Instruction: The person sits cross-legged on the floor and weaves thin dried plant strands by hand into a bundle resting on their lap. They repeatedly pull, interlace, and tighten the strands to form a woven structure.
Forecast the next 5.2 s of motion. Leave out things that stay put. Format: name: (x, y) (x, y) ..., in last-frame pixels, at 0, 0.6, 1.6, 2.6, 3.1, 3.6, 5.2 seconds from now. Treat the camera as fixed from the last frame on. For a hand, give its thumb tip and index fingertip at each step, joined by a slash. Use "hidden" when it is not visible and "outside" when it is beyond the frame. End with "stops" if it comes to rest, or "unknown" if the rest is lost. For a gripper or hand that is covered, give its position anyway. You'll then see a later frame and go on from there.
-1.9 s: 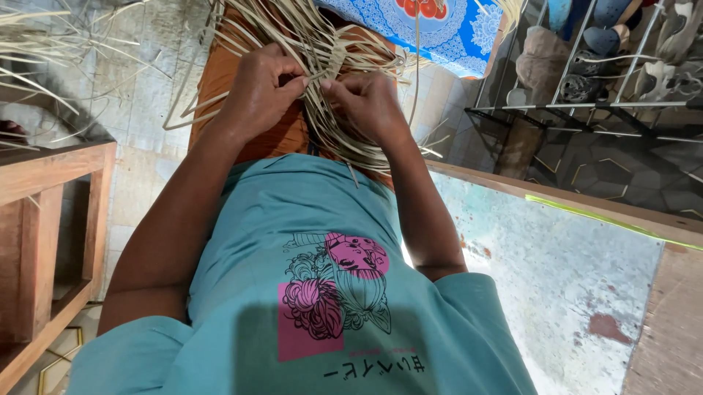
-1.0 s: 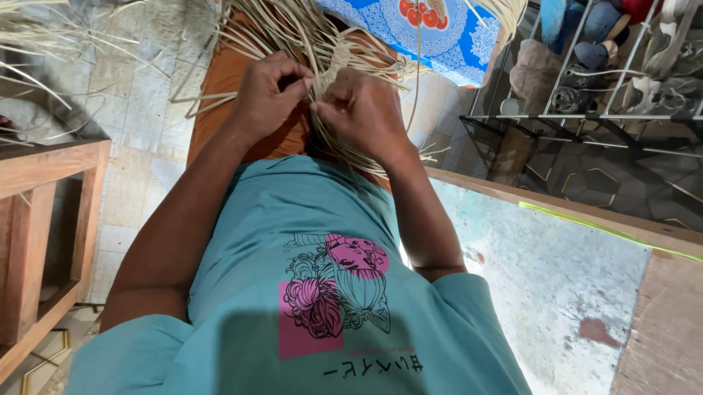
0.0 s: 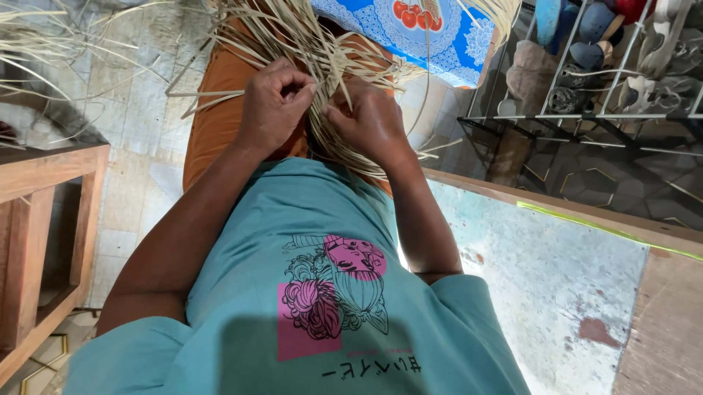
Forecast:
left hand: (313, 84)/(312, 90) (313, 83)/(310, 90) (318, 83)/(304, 99) (316, 82)/(313, 84) (313, 82)/(305, 96) (314, 76)/(307, 87) (311, 68)/(307, 82)
right hand: (325, 107)/(340, 117) (308, 65)/(323, 72) (327, 93)/(349, 106) (319, 66)/(321, 63) (322, 104)/(326, 101) (341, 104)/(341, 103) (351, 70)/(342, 72)

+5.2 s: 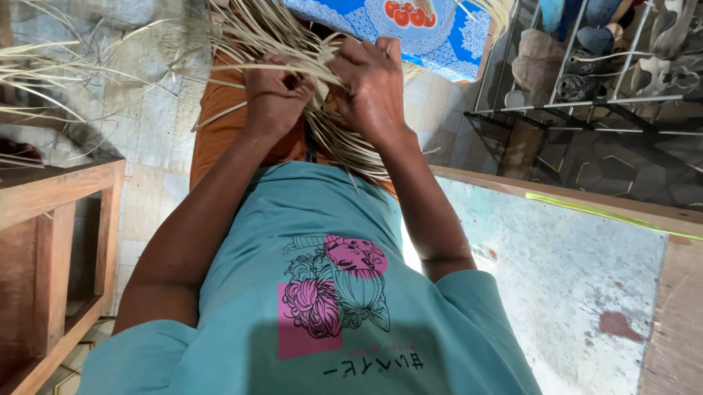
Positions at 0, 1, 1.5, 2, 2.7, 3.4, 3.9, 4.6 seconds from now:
left hand: (305, 72)/(302, 86) (286, 20)/(289, 11) unknown
right hand: (340, 70)/(330, 74) (350, 141)/(351, 143) (365, 163)/(393, 191) (401, 175)/(399, 177) (331, 82)/(324, 57) (291, 57)/(293, 65) (213, 169)/(223, 182) (326, 79)/(347, 110)

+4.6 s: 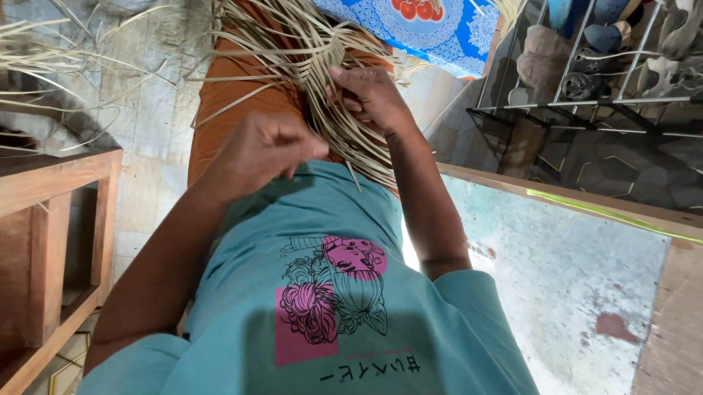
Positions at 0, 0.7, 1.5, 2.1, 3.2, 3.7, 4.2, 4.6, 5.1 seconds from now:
woven bundle of dried plant strands: (322, 66) (318, 68) (318, 78) (302, 77) (312, 79) (310, 80) (316, 70) (316, 73) (313, 79)
left hand: (321, 149)/(322, 157) (304, 72)/(301, 75) (300, 82)/(297, 88) (300, 81)/(302, 77) (301, 80)/(302, 89) (301, 82)/(302, 85) (307, 83)/(307, 95) (301, 72)/(306, 81) (308, 78)/(314, 87)
right hand: (332, 69)/(353, 102) (314, 84)/(317, 100) (328, 69)/(331, 80) (294, 77)/(304, 94) (309, 95)/(324, 110) (296, 62)/(302, 62) (302, 106)/(321, 113) (315, 99)/(329, 94) (316, 71)/(320, 79)

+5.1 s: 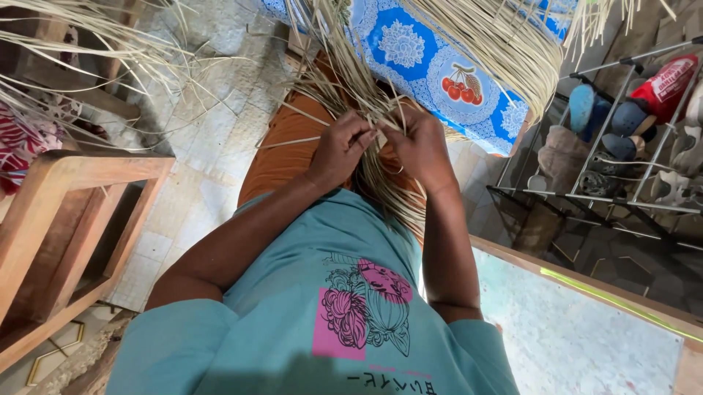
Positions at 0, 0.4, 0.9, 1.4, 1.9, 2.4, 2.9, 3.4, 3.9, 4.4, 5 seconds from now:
left hand: (372, 125)/(374, 134) (370, 123)/(367, 129) (372, 125)/(361, 141) (372, 124)/(370, 131) (377, 130)/(382, 132) (376, 121)/(372, 133) (375, 127)/(347, 133) (376, 124)/(372, 125) (382, 107)/(385, 110) (314, 29)/(316, 27) (388, 116)/(367, 126)
right hand: (381, 121)/(382, 128) (385, 95)/(401, 113) (373, 115)/(375, 111) (401, 125)/(402, 131) (388, 129)/(388, 132) (387, 134)/(396, 116) (410, 106)/(397, 108) (401, 137)/(456, 96) (373, 167)/(391, 161) (407, 218)/(424, 247) (415, 149)/(413, 147)

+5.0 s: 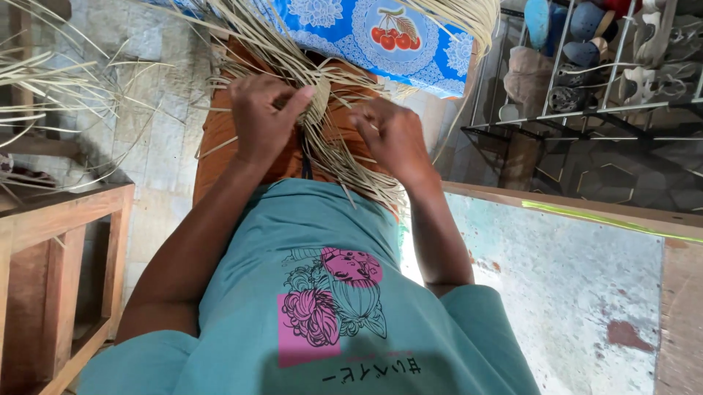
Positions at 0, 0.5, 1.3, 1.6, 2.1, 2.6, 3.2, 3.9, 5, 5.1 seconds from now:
woven bundle of dried plant strands: (316, 101) (317, 102) (319, 96) (311, 79) (308, 95) (311, 96) (315, 98) (299, 106) (297, 116) (296, 117)
left hand: (311, 88)/(295, 105) (320, 82)/(289, 112) (311, 81)/(312, 89) (299, 89)/(305, 98) (301, 84)/(303, 100) (291, 155)/(281, 174) (313, 88)/(300, 84) (286, 106)/(284, 95) (287, 113)/(288, 107) (291, 111)/(289, 105)
right hand: (350, 118)/(349, 116) (322, 94)/(325, 78) (318, 81)/(323, 87) (229, 111)/(232, 115) (303, 112)/(304, 121) (327, 98)/(329, 117) (336, 85)/(337, 99) (306, 114)/(310, 125) (277, 101)/(280, 101) (275, 101)/(277, 101)

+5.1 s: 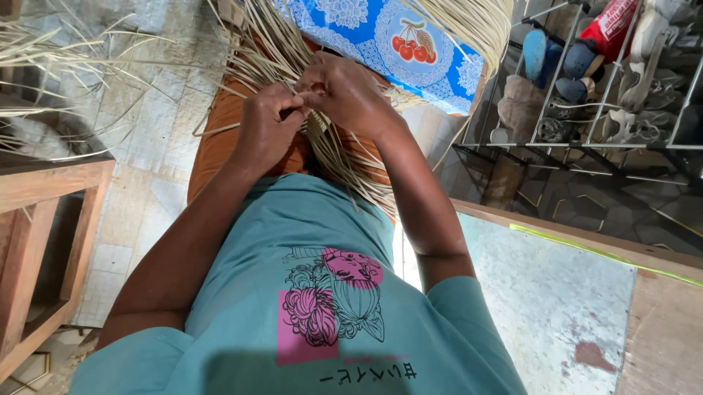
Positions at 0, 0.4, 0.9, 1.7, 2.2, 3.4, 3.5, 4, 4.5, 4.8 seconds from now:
woven bundle of dried plant strands: (315, 114) (311, 111) (326, 103) (317, 113) (321, 116) (328, 114) (328, 118) (322, 111) stops
left hand: (310, 108)/(309, 102) (307, 107)/(308, 112) (304, 103)/(310, 103) (311, 96)/(308, 109) (312, 103)/(313, 99) (320, 104)/(312, 119) (322, 106)/(314, 116) (310, 100)/(300, 120) (307, 93)/(300, 115) (311, 98)/(307, 106)
right hand: (297, 96)/(299, 97) (307, 111)/(326, 116) (326, 130)/(330, 126) (308, 86)/(321, 105) (304, 89)/(306, 89) (318, 85)/(325, 103) (308, 87)/(309, 99) (319, 103)/(319, 92) (339, 108)/(341, 101) (331, 112)/(333, 117)

